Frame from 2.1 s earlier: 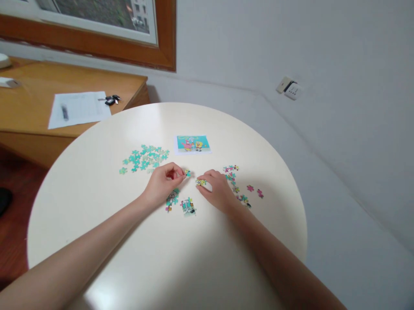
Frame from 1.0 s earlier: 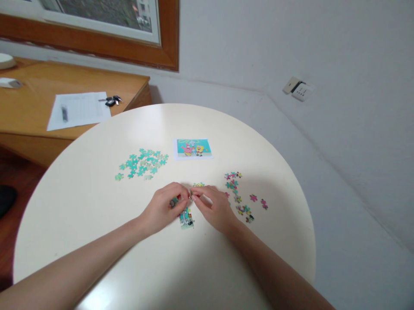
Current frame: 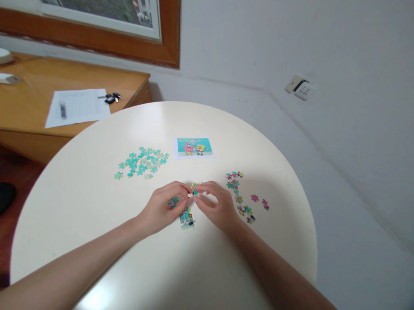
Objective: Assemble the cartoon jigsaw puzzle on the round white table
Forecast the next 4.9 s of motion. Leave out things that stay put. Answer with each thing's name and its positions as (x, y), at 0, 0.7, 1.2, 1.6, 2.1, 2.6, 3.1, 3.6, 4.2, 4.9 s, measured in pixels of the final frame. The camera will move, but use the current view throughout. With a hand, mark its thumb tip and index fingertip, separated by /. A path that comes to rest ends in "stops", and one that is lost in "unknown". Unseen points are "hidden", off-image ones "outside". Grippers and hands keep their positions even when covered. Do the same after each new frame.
teal jigsaw piece: (195, 193) (209, 184) (206, 188) (206, 188) (206, 189) (205, 191) stops
left hand: (188, 197)/(187, 204) (183, 196)/(188, 199) (182, 196)/(188, 200) (182, 195)/(189, 199) (182, 195)/(188, 199) (182, 195)/(188, 201) (182, 196)/(187, 201) (183, 196)/(191, 199) (195, 209)/(205, 193) (194, 210)/(204, 197)
right hand: (197, 196)/(193, 192) (211, 187)/(207, 182) (209, 193)/(204, 187) (208, 194)/(204, 188) (208, 194)/(204, 189) (209, 195)/(205, 193) stops

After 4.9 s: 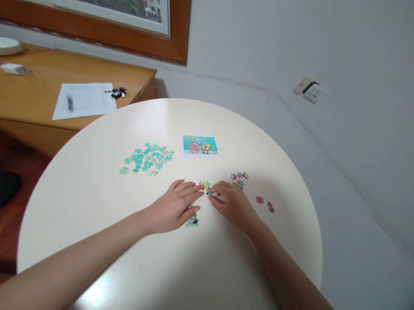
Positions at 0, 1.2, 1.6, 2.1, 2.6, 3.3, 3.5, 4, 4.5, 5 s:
right hand: (212, 196)/(208, 195) (213, 194)/(207, 191) (214, 189)/(208, 189) (218, 188)/(207, 189) (220, 187)/(207, 184) (220, 189)/(205, 184) (220, 189)/(206, 185) (216, 189)/(205, 182) (208, 196)/(201, 185) (210, 197)/(207, 181)

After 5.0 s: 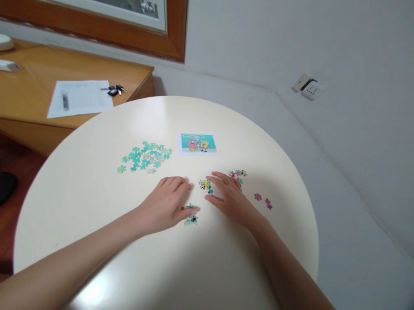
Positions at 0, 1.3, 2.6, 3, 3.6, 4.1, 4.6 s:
teal and white assembled jigsaw section: (190, 214) (191, 199) (191, 199) stops
left hand: (197, 210)/(193, 192) (190, 201)/(201, 198) (191, 203)/(201, 190) (192, 202)/(199, 185) (191, 202)/(197, 186) stops
right hand: (209, 195)/(205, 179) (206, 195)/(202, 182) (245, 174)/(242, 173) stops

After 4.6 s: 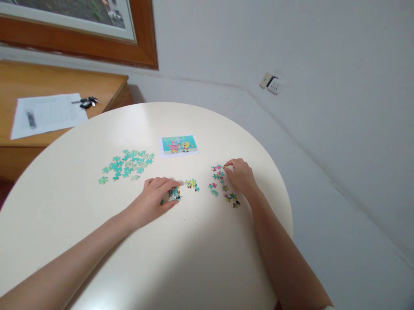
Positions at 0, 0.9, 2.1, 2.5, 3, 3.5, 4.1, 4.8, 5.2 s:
yellow, red and black jigsaw piece: (226, 167) (226, 167) (226, 167) (216, 164) (194, 177) (185, 190) stops
left hand: (178, 200)/(182, 186) (177, 200)/(183, 186) (177, 200)/(183, 186) (178, 200)/(183, 188) (180, 201)/(182, 188) (179, 200)/(179, 197) stops
right hand: (227, 168)/(226, 167) (226, 168)/(226, 166) (227, 168)/(225, 167) (218, 165)/(217, 165) (197, 180)/(195, 178) (190, 191)/(184, 191) stops

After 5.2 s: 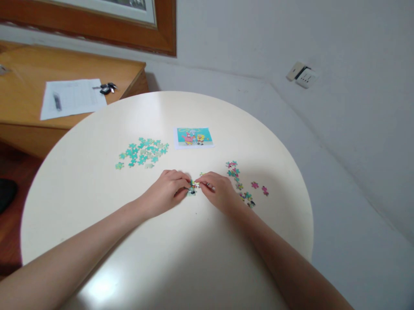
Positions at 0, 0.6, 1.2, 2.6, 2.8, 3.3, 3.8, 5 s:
yellow SpongeBob jigsaw section: (202, 175) (202, 175) (202, 175) (204, 178) (205, 177) (205, 178) (204, 181) (201, 183)
left hand: (187, 188)/(191, 192) (186, 190)/(195, 189) (186, 191)/(196, 189) (190, 198)/(198, 189) (192, 198)/(200, 190) (190, 198)/(201, 187) (191, 199)/(201, 188) (192, 200)/(200, 191)
right hand: (202, 184)/(194, 185) (200, 185)/(194, 188) (205, 184)/(196, 187) (212, 184)/(203, 176) (211, 184)/(203, 176) (212, 182)/(203, 176) (213, 183)/(204, 176) (209, 188)/(199, 179)

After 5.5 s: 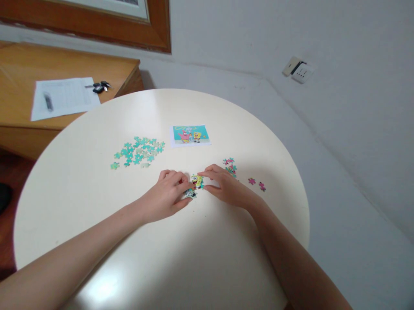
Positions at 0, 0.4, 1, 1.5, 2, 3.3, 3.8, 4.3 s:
right hand: (207, 186)/(195, 177) (207, 185)/(197, 177) (210, 183)/(198, 187) (210, 183)/(198, 188) (207, 183)/(196, 187) (205, 187)/(195, 180) (204, 188)/(196, 180) (206, 189)/(202, 181)

